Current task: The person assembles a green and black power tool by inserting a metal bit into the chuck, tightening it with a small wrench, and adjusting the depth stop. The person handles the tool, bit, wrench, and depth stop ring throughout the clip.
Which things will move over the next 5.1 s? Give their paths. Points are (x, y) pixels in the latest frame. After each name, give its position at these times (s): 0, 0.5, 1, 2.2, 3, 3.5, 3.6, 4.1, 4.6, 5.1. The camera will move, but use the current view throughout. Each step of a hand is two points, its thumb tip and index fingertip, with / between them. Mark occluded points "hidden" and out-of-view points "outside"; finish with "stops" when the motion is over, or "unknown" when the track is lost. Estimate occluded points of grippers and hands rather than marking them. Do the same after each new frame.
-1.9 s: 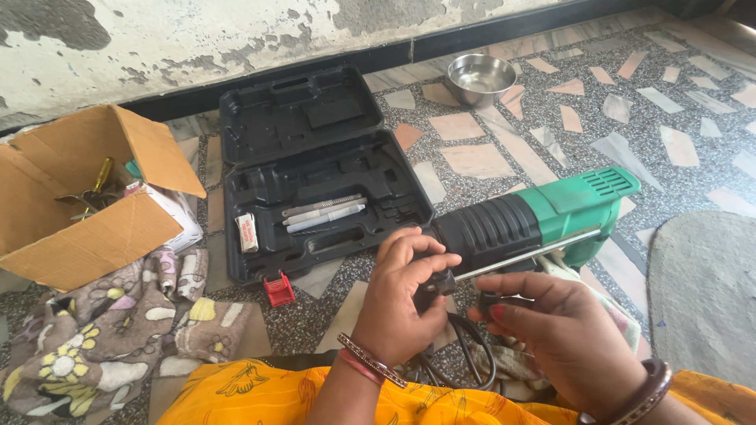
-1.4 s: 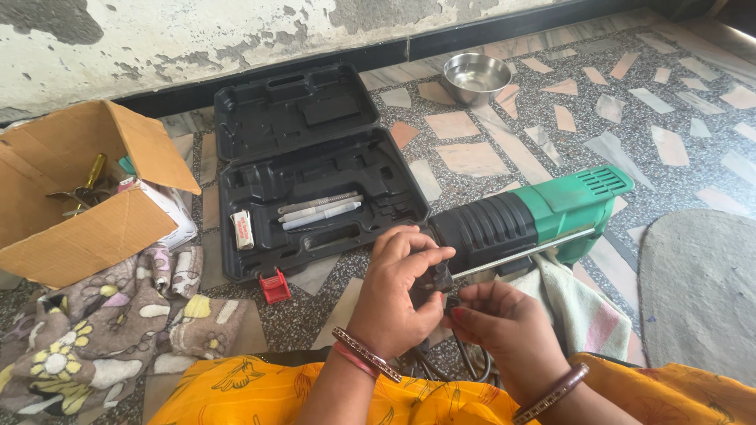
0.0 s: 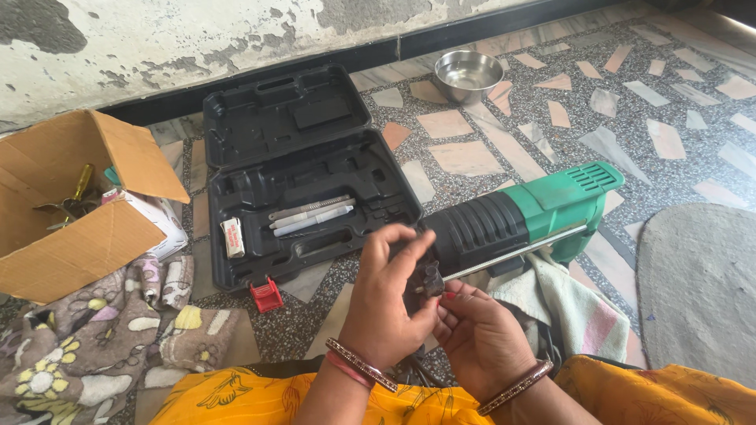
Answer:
green and black hammer drill: (507, 227) (495, 216) (486, 208) (466, 232) (473, 238) stops
small black wing screw: (432, 295) (435, 278) (422, 266) (392, 262) (401, 277) stops
left hand: (432, 302)/(429, 237) (435, 286)/(428, 240) (418, 267)/(409, 203) (407, 261)/(406, 249) (417, 274)/(410, 263) stops
right hand: (451, 289)/(448, 283) (455, 271)/(450, 264) (439, 263)/(439, 256) (422, 278)/(417, 265) (431, 298)/(439, 286) (436, 298)/(444, 287) (435, 296)/(442, 284) (439, 303)/(450, 293) (433, 306)/(439, 287) (436, 303)/(441, 289)

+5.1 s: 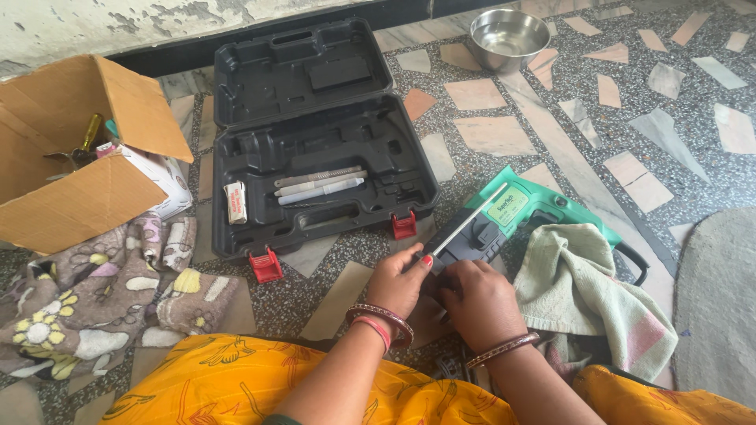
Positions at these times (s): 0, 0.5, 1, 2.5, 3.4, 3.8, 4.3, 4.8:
left hand: (429, 259)/(420, 245) (429, 258)/(421, 245) (428, 258)/(422, 245) (410, 266)/(421, 250) (410, 260)/(418, 249) (414, 255)/(417, 251) (412, 262)/(421, 252) (421, 256)/(419, 263)
right hand: (443, 292)/(449, 278) (441, 289)/(451, 273) (437, 284)/(448, 276) (445, 269)/(455, 262) (439, 279)/(451, 261) (437, 287)/(448, 262) (443, 283)/(459, 261) (446, 280)/(463, 261)

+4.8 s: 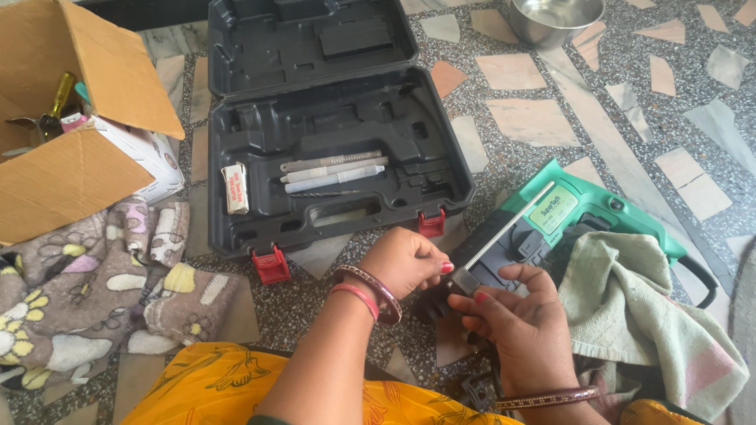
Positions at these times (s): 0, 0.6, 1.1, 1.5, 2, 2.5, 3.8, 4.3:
left hand: (453, 265)/(449, 270) (454, 264)/(425, 277) (459, 256)/(444, 265) (447, 262)/(449, 261) (452, 256)/(436, 265) (451, 248)/(440, 258) (457, 258)/(445, 266) (450, 252)/(452, 250)
right hand: (484, 297)/(503, 274) (479, 297)/(496, 276) (479, 294)/(494, 274) (483, 292)/(499, 269) (456, 297)/(477, 271) (461, 299)/(488, 260) (472, 296)/(496, 271) (468, 296)/(493, 267)

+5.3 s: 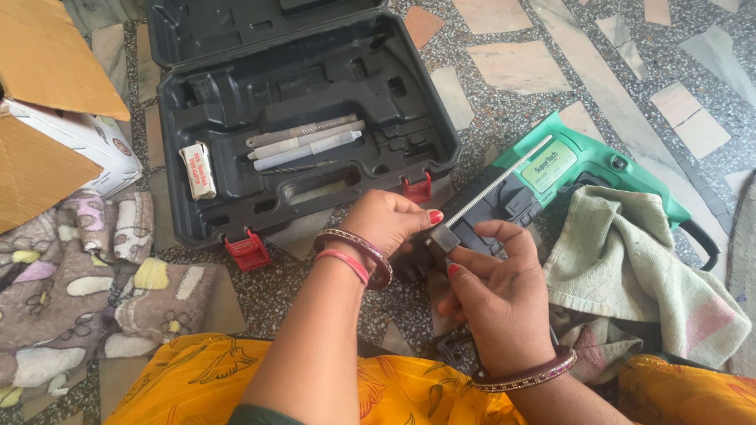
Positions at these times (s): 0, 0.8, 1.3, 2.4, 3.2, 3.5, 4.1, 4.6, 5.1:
green and black hammer drill: (528, 188) (529, 188) (531, 189) (532, 189) (530, 190) (531, 191) (532, 193) (542, 194) (553, 202)
left hand: (442, 216)/(428, 228) (429, 216)/(417, 238) (435, 220)/(419, 230) (424, 211)/(422, 223) (439, 211)/(419, 224) (418, 222)/(419, 225) (429, 222)/(433, 217) (434, 268)/(428, 207) (454, 264)/(428, 219)
right hand: (455, 270)/(481, 233) (452, 269)/(476, 229) (468, 262)/(486, 226) (456, 269)/(478, 226) (455, 270)/(477, 224) (454, 272)/(476, 226) (461, 268)/(478, 227) (454, 265)/(461, 237) (489, 244)/(481, 214)

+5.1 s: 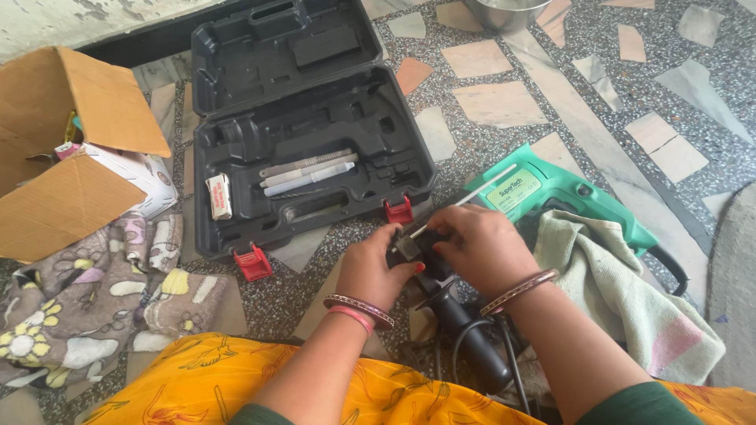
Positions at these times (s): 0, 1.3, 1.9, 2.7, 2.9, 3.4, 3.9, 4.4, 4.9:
green and black hammer drill: (496, 213) (491, 214) (506, 223) (507, 222) (495, 221) (503, 215) (509, 217) (513, 217) (516, 216)
small black wing screw: (395, 248) hidden (405, 261) (400, 260) (391, 259) (394, 260) (400, 258) stops
left hand: (419, 268)/(398, 230) (401, 254)/(397, 241) (413, 274)/(423, 261) (410, 269)/(416, 258) (405, 264)/(414, 258) (406, 267)/(417, 256) (414, 268)/(415, 254) (418, 274)/(419, 258) (417, 271)/(422, 260)
right hand: (441, 247)/(435, 222) (608, 178)/(639, 181) (619, 163)/(665, 158) (608, 161)/(627, 115) (515, 185)/(503, 150) (448, 259)/(430, 253) (463, 280)/(426, 267) (476, 278)/(431, 272) (461, 276)/(429, 269)

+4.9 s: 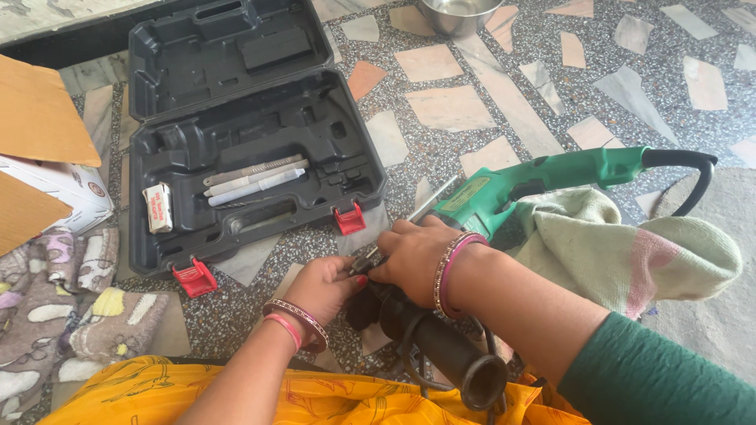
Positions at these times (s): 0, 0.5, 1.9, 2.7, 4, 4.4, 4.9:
left hand: (365, 281)/(372, 269) (367, 279)/(374, 262) (359, 251)/(358, 254) (351, 258)/(364, 257) (353, 261)/(364, 255) (359, 257)/(368, 255) (366, 248)/(362, 258)

